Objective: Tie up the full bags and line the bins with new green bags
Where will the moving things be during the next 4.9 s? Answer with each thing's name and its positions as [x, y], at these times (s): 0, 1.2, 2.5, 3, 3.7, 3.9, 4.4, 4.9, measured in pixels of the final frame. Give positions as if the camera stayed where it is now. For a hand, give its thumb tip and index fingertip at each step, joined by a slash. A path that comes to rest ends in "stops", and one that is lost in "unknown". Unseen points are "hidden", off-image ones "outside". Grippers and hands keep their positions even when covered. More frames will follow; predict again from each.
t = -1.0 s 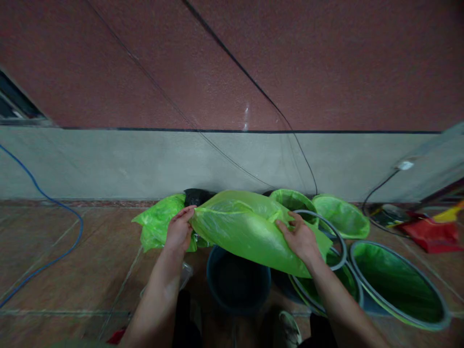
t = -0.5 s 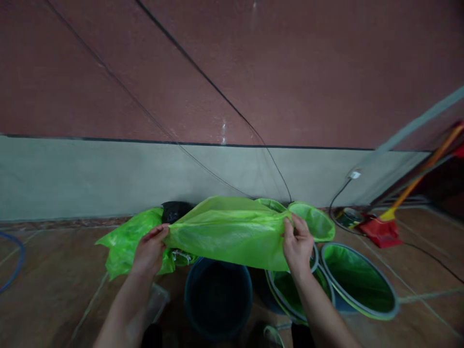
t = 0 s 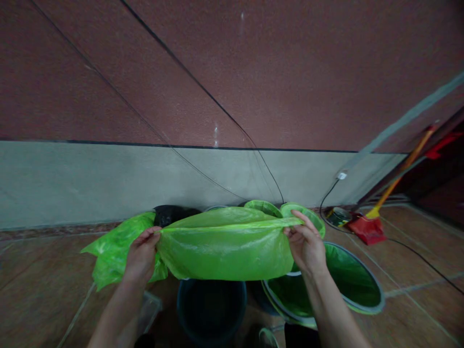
green plastic bin bag: [226, 245] [243, 241] [241, 249] [241, 260] [236, 258] [229, 262] [216, 273] [230, 274]
left hand: [162, 234]/[158, 232] [186, 235]/[184, 233] [238, 251]/[231, 242] [235, 251]/[230, 245] [221, 242]/[220, 248] [221, 243]/[220, 251] [225, 249]/[225, 257] [205, 261]/[212, 257]
right hand: [294, 225]/[295, 214] [296, 226]/[304, 216] [251, 247]/[246, 245] [263, 239]/[264, 237] [277, 226]/[280, 228] [262, 228]/[258, 229] [224, 256]/[221, 242] [245, 243]/[242, 243]

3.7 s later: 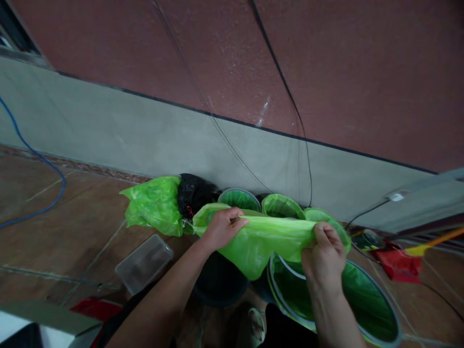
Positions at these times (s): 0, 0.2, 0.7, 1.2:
green plastic bin bag: [260, 240] [251, 242] [237, 246] [250, 252]
left hand: [247, 221]/[244, 225] [247, 222]/[244, 229] [251, 228]/[248, 235] [226, 233]/[232, 232]
right hand: [315, 224]/[317, 226] [297, 220]/[291, 220] [247, 234]/[247, 221] [274, 230]/[269, 228]

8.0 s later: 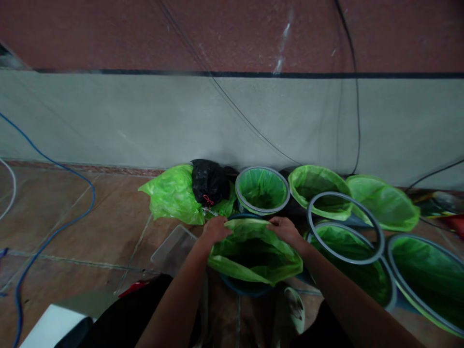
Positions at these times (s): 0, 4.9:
left hand: [230, 233]/[228, 229] [216, 268]/[214, 265]

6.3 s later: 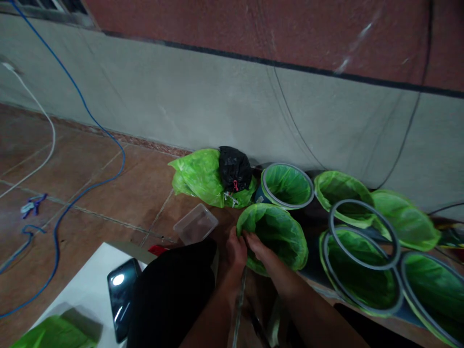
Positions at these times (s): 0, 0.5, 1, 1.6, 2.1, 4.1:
green plastic bin bag: [273, 238] [276, 238] [275, 239] [269, 240] [269, 240] [264, 237]
left hand: [244, 239]/[241, 227] [249, 212]/[248, 206] [254, 211]/[252, 199] [269, 206]/[264, 206] [264, 211]/[271, 198] [274, 236]/[272, 239]

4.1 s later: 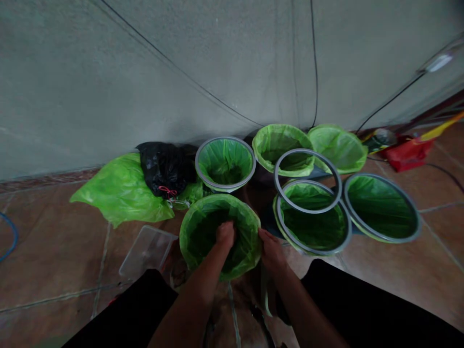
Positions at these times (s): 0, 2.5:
left hand: [232, 227]/[234, 229] [219, 277]/[214, 278]
right hand: [257, 230]/[251, 232] [231, 283]/[228, 280]

